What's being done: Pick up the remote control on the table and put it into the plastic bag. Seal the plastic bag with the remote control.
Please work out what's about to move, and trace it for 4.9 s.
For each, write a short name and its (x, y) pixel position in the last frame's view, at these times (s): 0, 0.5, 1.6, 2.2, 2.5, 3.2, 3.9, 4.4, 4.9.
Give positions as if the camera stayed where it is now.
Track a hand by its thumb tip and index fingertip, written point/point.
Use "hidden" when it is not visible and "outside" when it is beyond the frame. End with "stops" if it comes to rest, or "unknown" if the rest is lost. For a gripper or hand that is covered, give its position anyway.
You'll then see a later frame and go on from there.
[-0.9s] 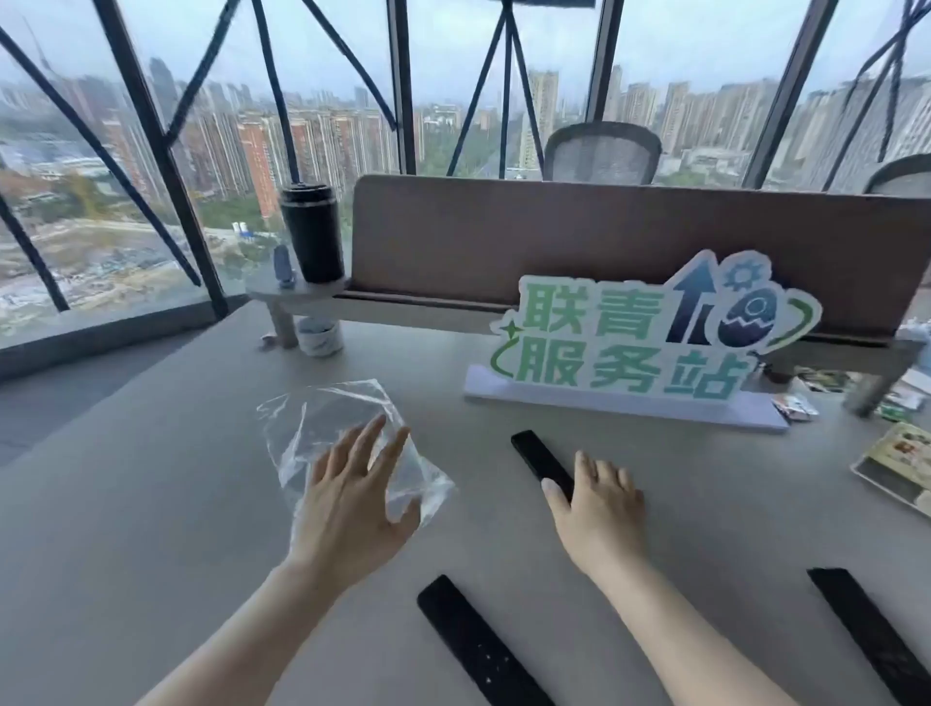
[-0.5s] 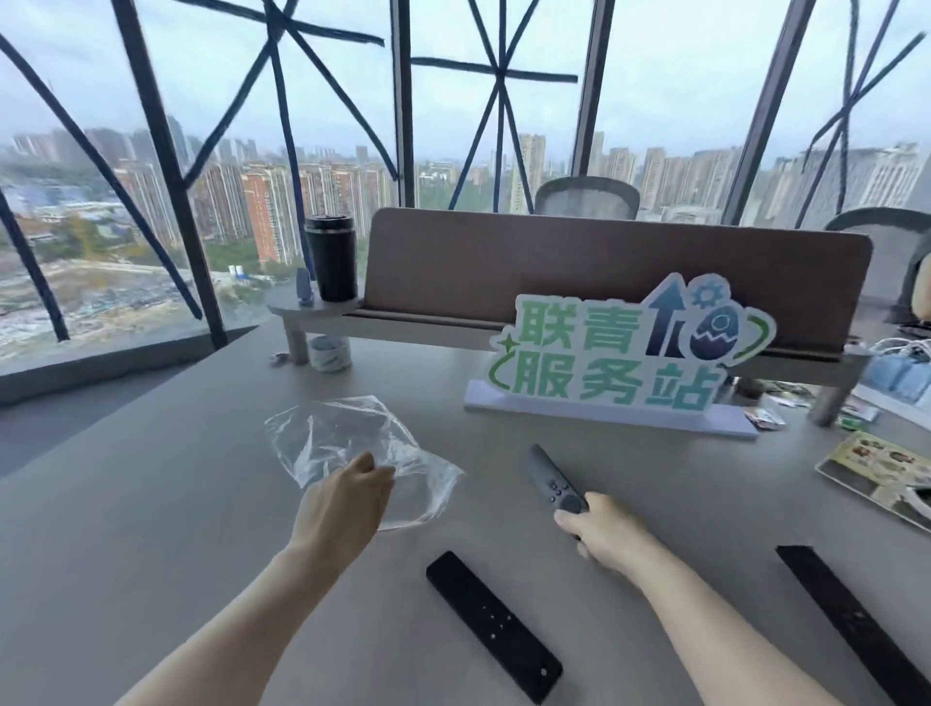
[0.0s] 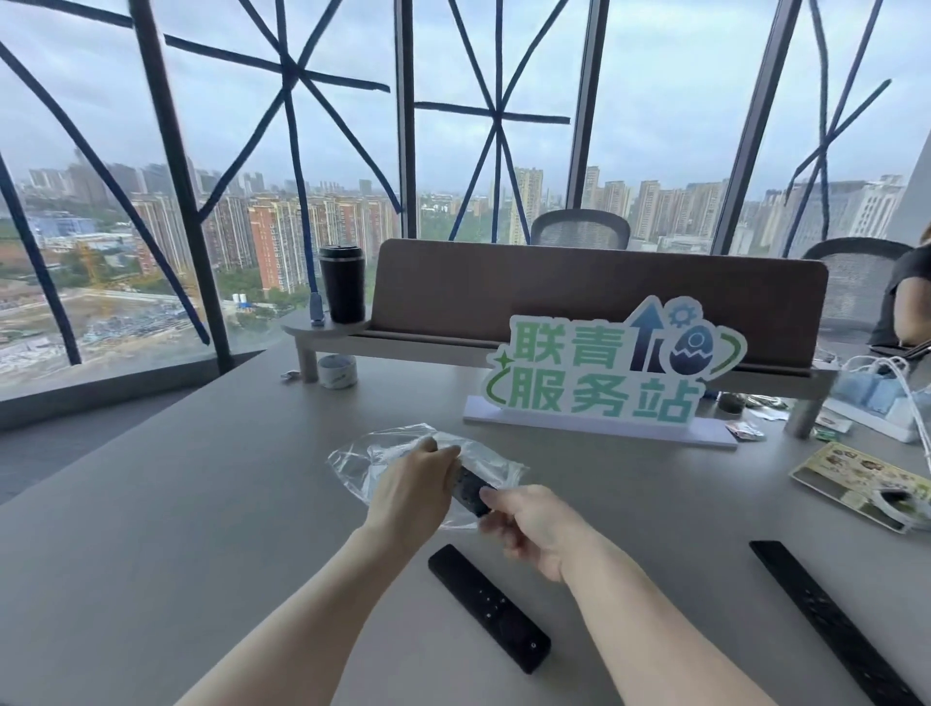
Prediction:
clear plastic zip bag: (422, 469) (411, 481) (436, 482) (432, 501) (427, 504) (485, 454) (571, 506) (604, 509) (598, 490)
small black remote control: (465, 488) (419, 489) (419, 489) hidden hidden hidden hidden hidden hidden
medium black remote control: (489, 607) (487, 595) (504, 582) (504, 582) (504, 582) (534, 589) (565, 596) (588, 617) (569, 596)
long black remote control: (831, 623) (831, 623) (820, 612) (495, 539) (477, 538) (483, 475) (611, 572) (626, 585) (606, 579)
left hand: (453, 460)/(448, 470) (426, 474)/(428, 480) (507, 468)/(512, 469) (478, 483)/(483, 482) (470, 519)/(473, 496) (406, 374)/(415, 370) (465, 404)/(463, 407) (544, 371)/(553, 377) (559, 352)/(559, 359)
right hand: (481, 498)/(481, 512) (497, 637)/(532, 627) (823, 624)/(862, 645) (526, 544)/(520, 576) (535, 533)/(544, 514) (581, 394)/(553, 386) (662, 373)/(639, 366) (598, 356)/(597, 340) (570, 349)/(578, 359)

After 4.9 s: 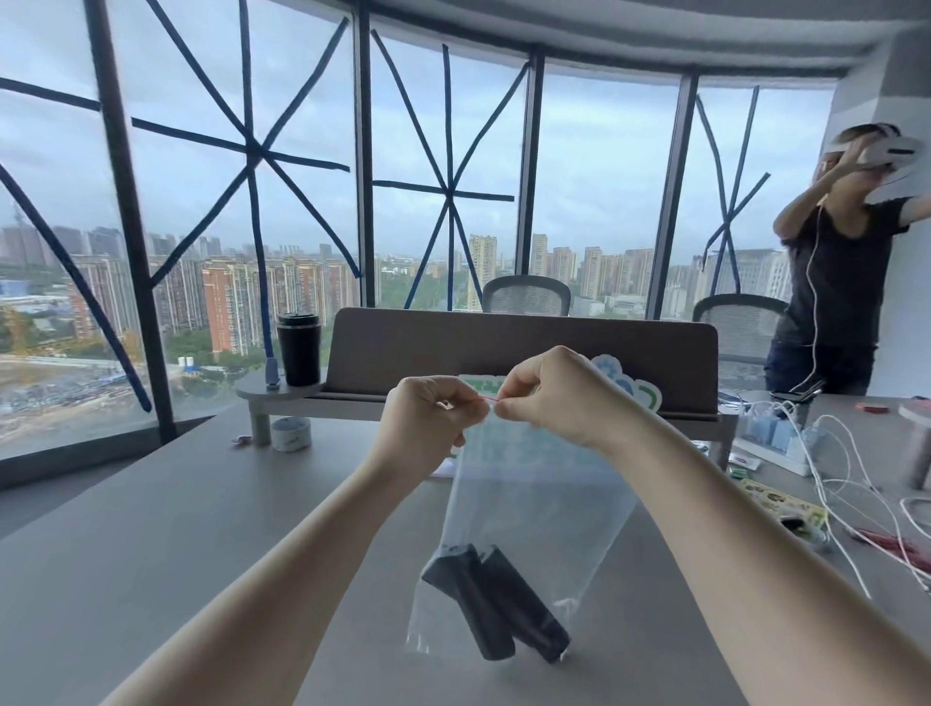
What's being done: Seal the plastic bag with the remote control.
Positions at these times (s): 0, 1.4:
clear plastic zip bag: (516, 524) (412, 500)
medium black remote control: (474, 603) (357, 573)
long black remote control: (524, 603) (417, 582)
left hand: (483, 407)/(483, 413) (328, 398)/(339, 390)
right hand: (490, 405)/(497, 413) (497, 393)/(519, 414)

